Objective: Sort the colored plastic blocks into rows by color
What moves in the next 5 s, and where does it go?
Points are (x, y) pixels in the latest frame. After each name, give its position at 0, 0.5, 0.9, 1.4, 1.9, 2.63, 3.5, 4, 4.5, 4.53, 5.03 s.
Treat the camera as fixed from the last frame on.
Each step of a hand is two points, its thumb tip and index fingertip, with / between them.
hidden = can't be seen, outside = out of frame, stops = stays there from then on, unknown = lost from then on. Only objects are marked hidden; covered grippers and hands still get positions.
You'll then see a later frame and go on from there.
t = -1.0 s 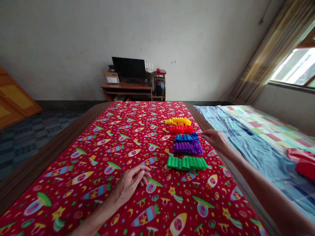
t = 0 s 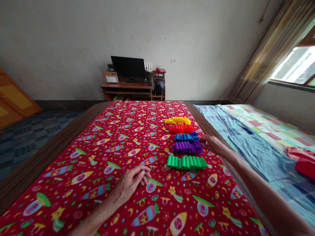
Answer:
purple plastic block: (202, 142) (202, 140) (199, 145) (200, 145) (202, 144) (200, 145) (197, 137) (195, 133) (195, 136) (195, 136) (200, 143)
right hand: (202, 143)/(201, 146) (207, 142)/(205, 143) (199, 145)/(197, 147) (201, 141)/(204, 148) (200, 144)/(200, 147) (206, 147)/(205, 151) unknown

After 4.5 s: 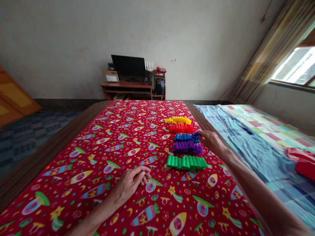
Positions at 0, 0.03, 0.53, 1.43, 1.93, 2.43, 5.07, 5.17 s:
pile of colored plastic blocks: (185, 142) (185, 142) (185, 142) (185, 142) (185, 142) (185, 142) (155, 150) (156, 150)
purple plastic block: (195, 136) (195, 136) (201, 143) (200, 150) (200, 150) (200, 150) hidden hidden
left hand: (148, 171)/(150, 175) (148, 171)/(150, 175) (147, 171)/(150, 175) (140, 182)/(151, 179) (144, 182)/(156, 179) (142, 182)/(155, 179) (147, 123)/(146, 121) (149, 124)/(148, 121)

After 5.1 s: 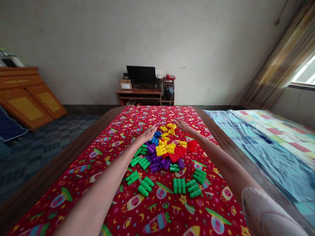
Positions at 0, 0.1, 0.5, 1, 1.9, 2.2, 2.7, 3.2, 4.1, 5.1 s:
pile of colored plastic blocks: (165, 154) (165, 154) (163, 161) (151, 155) (137, 162) (133, 158) (139, 154) (136, 156) (135, 168) (132, 169)
left hand: (158, 127)/(157, 125) (160, 129)/(159, 126) (160, 150)/(159, 139) (162, 164)/(163, 153) (131, 181)/(130, 157) (119, 157)/(122, 146) (122, 157)/(117, 144) (129, 135)/(127, 132) (110, 189)/(108, 157) (99, 154)/(102, 148)
right hand: (171, 120)/(171, 121) (165, 122)/(165, 125) (178, 129)/(175, 127) (166, 148)/(163, 145) (159, 176)/(153, 156) (137, 154)/(134, 138) (167, 155)/(168, 154) (144, 136)/(145, 133) (137, 131)/(138, 129) (171, 175)/(170, 152)

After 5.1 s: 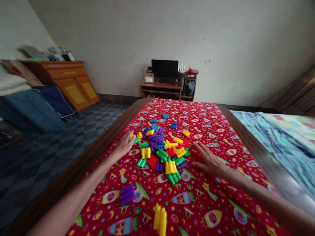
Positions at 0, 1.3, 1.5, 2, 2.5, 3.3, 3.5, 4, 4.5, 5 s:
pile of colored plastic blocks: (160, 151) (150, 145) (150, 145) (151, 149) (149, 148) (152, 152) (152, 153) (154, 154) (158, 155) (177, 154)
left hand: (135, 134)/(135, 130) (154, 136)/(154, 128) (149, 124)/(149, 119) (145, 124)/(148, 120) (144, 145)/(141, 133) (157, 126)/(158, 123) (164, 126)/(167, 127) (135, 189)/(132, 154) (150, 159)/(145, 136) (180, 147)/(177, 127)
right hand: (193, 163)/(193, 143) (153, 116)/(154, 119) (148, 124)/(153, 129) (170, 136)/(165, 132) (160, 150)/(158, 140) (180, 128)/(177, 132) (182, 128)/(178, 131) (177, 118)/(174, 119) (165, 131)/(168, 136) (206, 130)/(199, 129)

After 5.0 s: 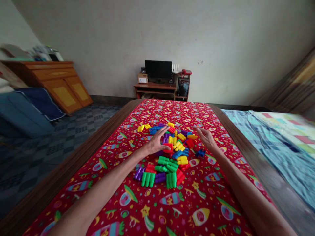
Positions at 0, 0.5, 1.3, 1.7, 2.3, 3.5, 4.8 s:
pile of colored plastic blocks: (168, 155) (173, 152) (177, 154) (178, 152) (171, 155) (168, 160) (170, 160)
purple plastic block: hidden hidden (181, 123) (181, 123) (181, 123) hidden (203, 129)
left hand: (170, 148)/(168, 127) (165, 121)/(167, 122) (165, 200)/(178, 184) (163, 154)/(167, 141) (158, 135)/(157, 127) (161, 131)/(165, 132) (162, 132)/(164, 131)
right hand: (196, 129)/(190, 129) (195, 130)/(190, 130) (193, 132)/(185, 132) (197, 143)/(191, 136) (187, 135)/(182, 129) (181, 141)/(176, 139) (200, 133)/(198, 129)

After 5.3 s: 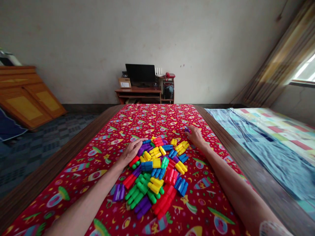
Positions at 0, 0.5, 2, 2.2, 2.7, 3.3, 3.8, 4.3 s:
purple plastic block: hidden hidden (189, 131) (187, 129) (186, 125) stops
purple plastic block: (146, 147) (146, 147) (146, 147) (146, 147) (146, 147) (170, 128) (184, 117) (191, 126)
purple plastic block: (141, 151) (141, 151) (141, 151) (141, 151) (141, 151) (141, 151) (141, 151) (136, 147)
left hand: (144, 141)/(148, 140) (144, 141)/(148, 140) (144, 141)/(148, 140) (144, 141)/(148, 140) (143, 141)/(148, 140) (142, 143)/(147, 137) (142, 143)/(148, 141) (143, 150)/(144, 145)
right hand: (186, 131)/(184, 128) (163, 146)/(158, 144) (186, 133)/(185, 128) (185, 130)/(185, 129) (184, 126)/(183, 124) (145, 147)/(141, 145) (185, 118)/(185, 121) (193, 124)/(194, 128)

